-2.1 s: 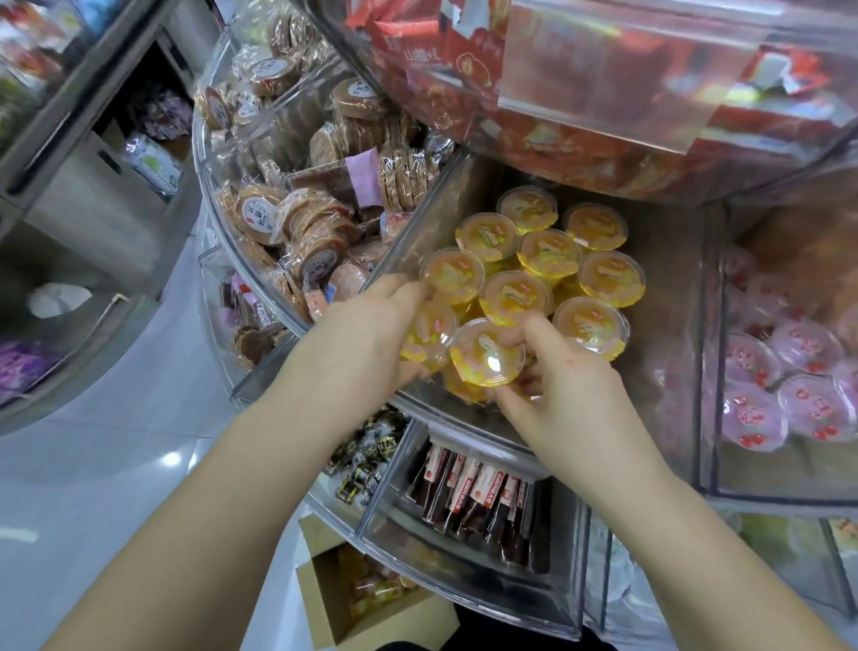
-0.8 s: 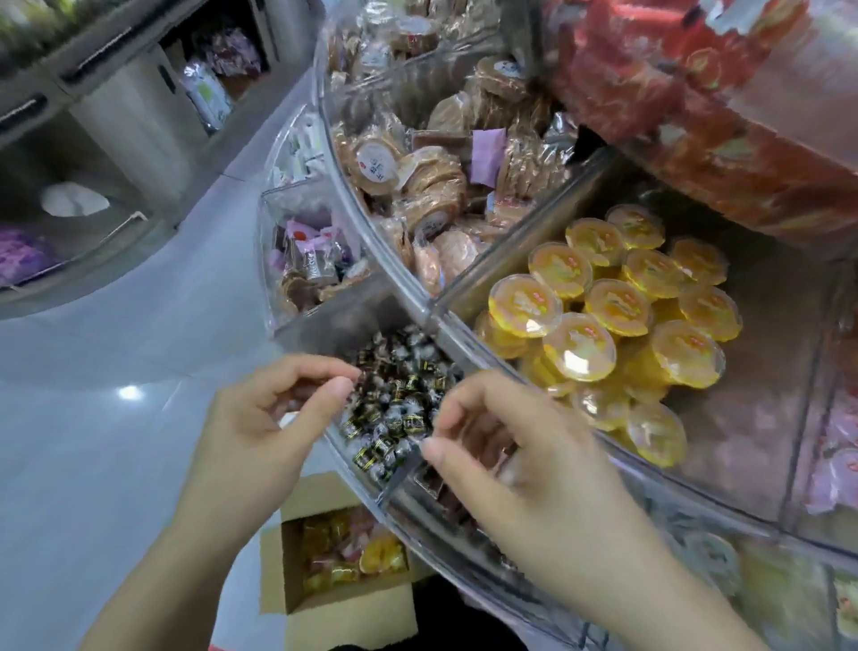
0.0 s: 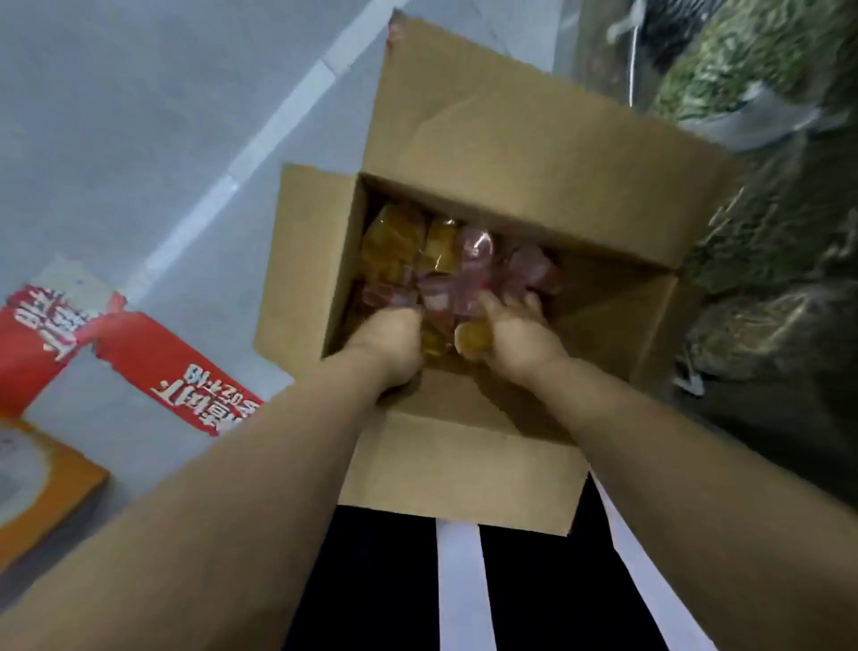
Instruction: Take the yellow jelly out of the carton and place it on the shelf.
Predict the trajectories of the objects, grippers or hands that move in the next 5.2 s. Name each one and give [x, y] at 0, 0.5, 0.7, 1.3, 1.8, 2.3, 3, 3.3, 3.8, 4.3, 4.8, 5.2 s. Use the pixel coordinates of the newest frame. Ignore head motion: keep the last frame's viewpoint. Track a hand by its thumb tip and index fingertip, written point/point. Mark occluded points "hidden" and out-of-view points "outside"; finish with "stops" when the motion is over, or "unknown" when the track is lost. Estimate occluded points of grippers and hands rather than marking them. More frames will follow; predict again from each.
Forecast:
yellow jelly cup: [432, 341] [456, 308] [463, 312] hidden hidden hidden hidden hidden hidden hidden hidden hidden
yellow jelly cup: [472, 338] [514, 329] [594, 360] hidden hidden hidden hidden hidden hidden hidden hidden hidden
left hand: [422, 337]/[426, 324] [465, 331]/[450, 287] [497, 338]/[468, 196] unknown
right hand: [472, 339]/[474, 285] [503, 333]/[528, 317] [662, 364]/[570, 362] unknown

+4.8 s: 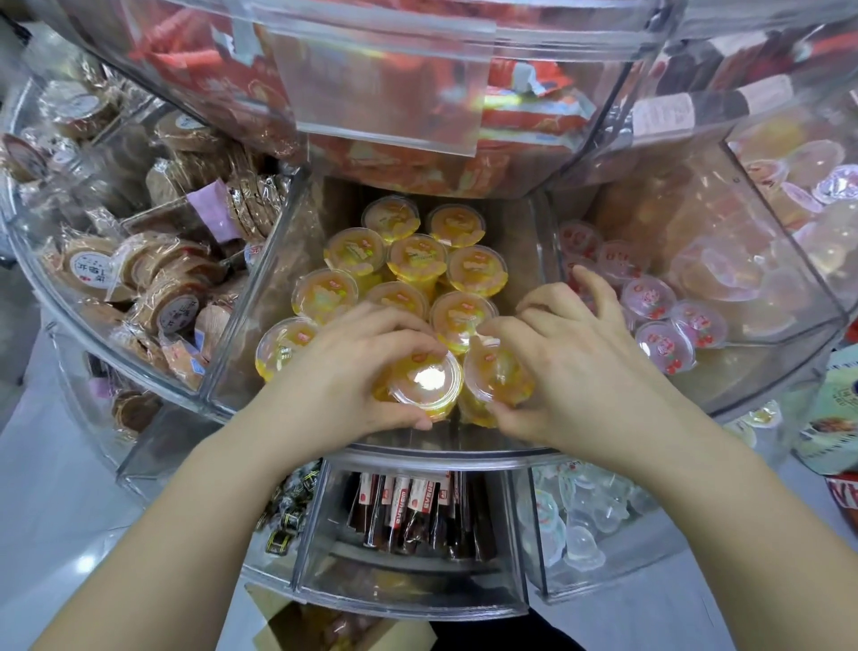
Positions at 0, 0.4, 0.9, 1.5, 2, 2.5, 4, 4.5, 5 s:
yellow jelly cup: hidden hidden hidden hidden hidden hidden [280, 261] [343, 251] [352, 256]
yellow jelly cup: hidden hidden hidden hidden hidden [386, 598] [434, 287] [434, 264] [426, 259]
left hand: [436, 430]/[447, 354] [423, 420]/[447, 348] [288, 416]/[299, 394] outside [333, 642]/[329, 631] [330, 645]/[326, 640] [303, 304]/[284, 203] [335, 270]/[346, 204] [366, 301]/[359, 202]
right hand: [490, 381]/[500, 350] [482, 437]/[508, 365] [432, 398]/[431, 388] outside [383, 597]/[383, 589] [390, 600]/[388, 589] [413, 343]/[383, 232] [414, 308]/[402, 221] [380, 291]/[396, 220]

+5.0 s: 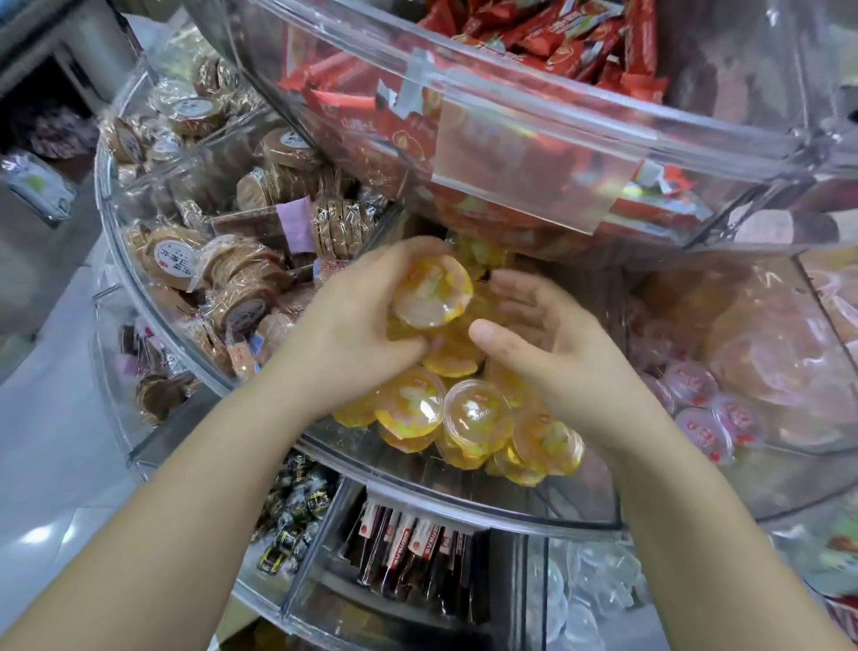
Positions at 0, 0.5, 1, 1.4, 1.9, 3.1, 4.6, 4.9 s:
yellow jelly cup: [430, 294] [393, 291] [393, 288] [388, 288] [382, 287] [388, 287] hidden hidden
yellow jelly cup: [492, 308] [480, 300] [489, 286] [495, 298] [451, 307] [471, 311] hidden hidden
yellow jelly cup: hidden hidden hidden hidden hidden hidden outside [321, 632]
left hand: [434, 339]/[449, 245] [404, 335]/[393, 240] [401, 334]/[388, 238] [391, 337]/[390, 242] [378, 323]/[410, 245] [393, 324]/[395, 264] outside outside
right hand: [460, 335]/[479, 268] [459, 279]/[520, 230] [455, 279]/[488, 264] [484, 321]/[520, 248] [412, 344]/[441, 260] [433, 351]/[441, 275] outside outside/[317, 637]

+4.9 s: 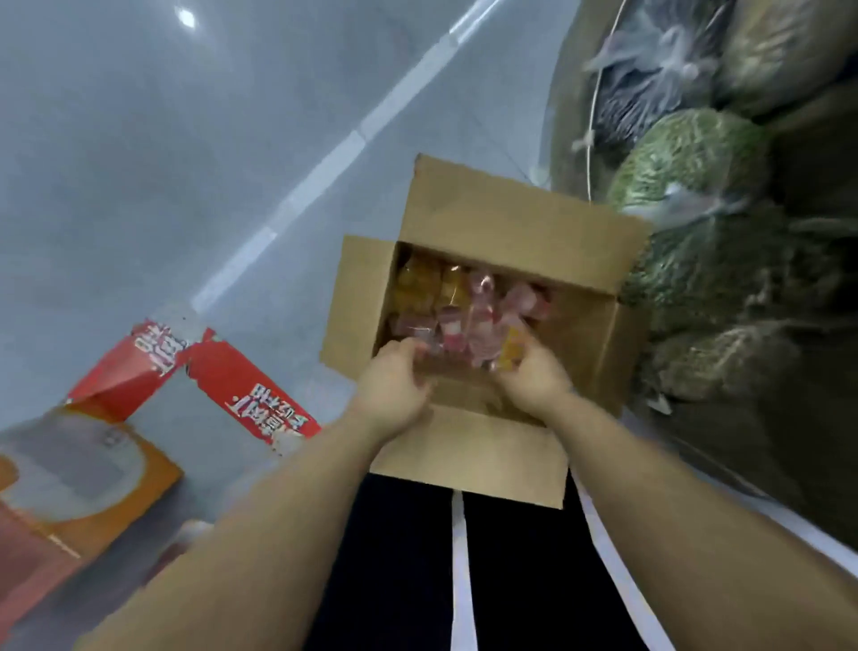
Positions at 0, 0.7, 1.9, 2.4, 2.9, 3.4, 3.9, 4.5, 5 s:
left hand: [432, 378]/[430, 347] [428, 283]/[408, 289] unknown
right hand: [488, 360]/[497, 349] [503, 333]/[503, 333] unknown

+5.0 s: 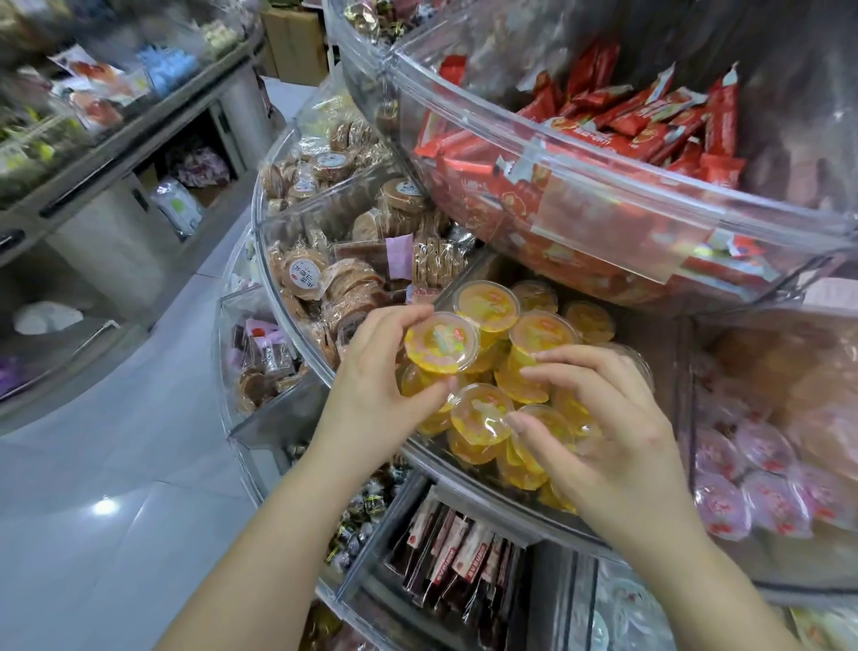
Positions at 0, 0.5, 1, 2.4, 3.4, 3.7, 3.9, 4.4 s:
yellow jelly cup: hidden hidden hidden hidden [168, 642] [393, 514] [508, 435] [513, 386]
yellow jelly cup: hidden hidden hidden outside outside [551, 587] [637, 475] [591, 443]
left hand: [453, 383]/[438, 311] [448, 386]/[431, 308] [352, 423]/[342, 377] [307, 648]/[305, 633] outside/[179, 557] [449, 574]/[406, 446] [542, 492]/[535, 384] [536, 424]/[490, 362]
right hand: [513, 410]/[517, 374] [498, 423]/[506, 383] [428, 459]/[432, 420] [379, 636]/[381, 629] outside/[272, 578] [498, 580]/[539, 489] [552, 483]/[600, 401] [533, 457]/[586, 401]

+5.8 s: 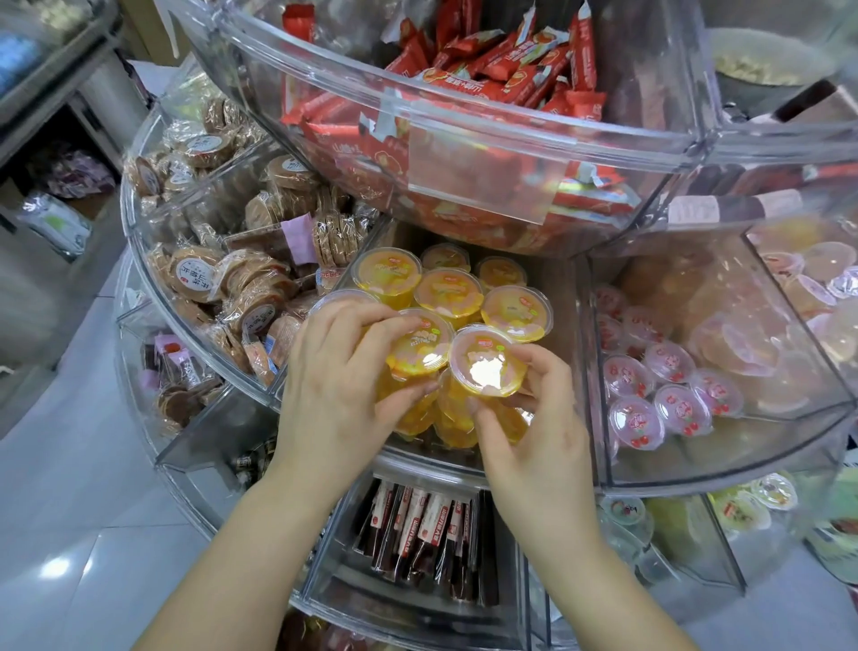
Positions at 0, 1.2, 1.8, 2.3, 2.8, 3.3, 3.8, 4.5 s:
yellow jelly cup: [300, 626] [300, 626] [315, 618] outside [193, 628] [501, 433] [568, 357] [549, 385]
pink jelly cup: hidden hidden [348, 594] outside outside [607, 486] [675, 388] [653, 373]
left hand: [433, 376]/[405, 319] outside [325, 616]/[312, 630] outside outside/[166, 548] [551, 526]/[476, 422] [583, 405]/[578, 311] [545, 431]/[547, 347]
right hand: [467, 402]/[495, 351] outside [347, 601]/[347, 577] outside outside/[253, 621] [494, 519]/[551, 443] [589, 400]/[628, 356] [591, 389]/[621, 353]

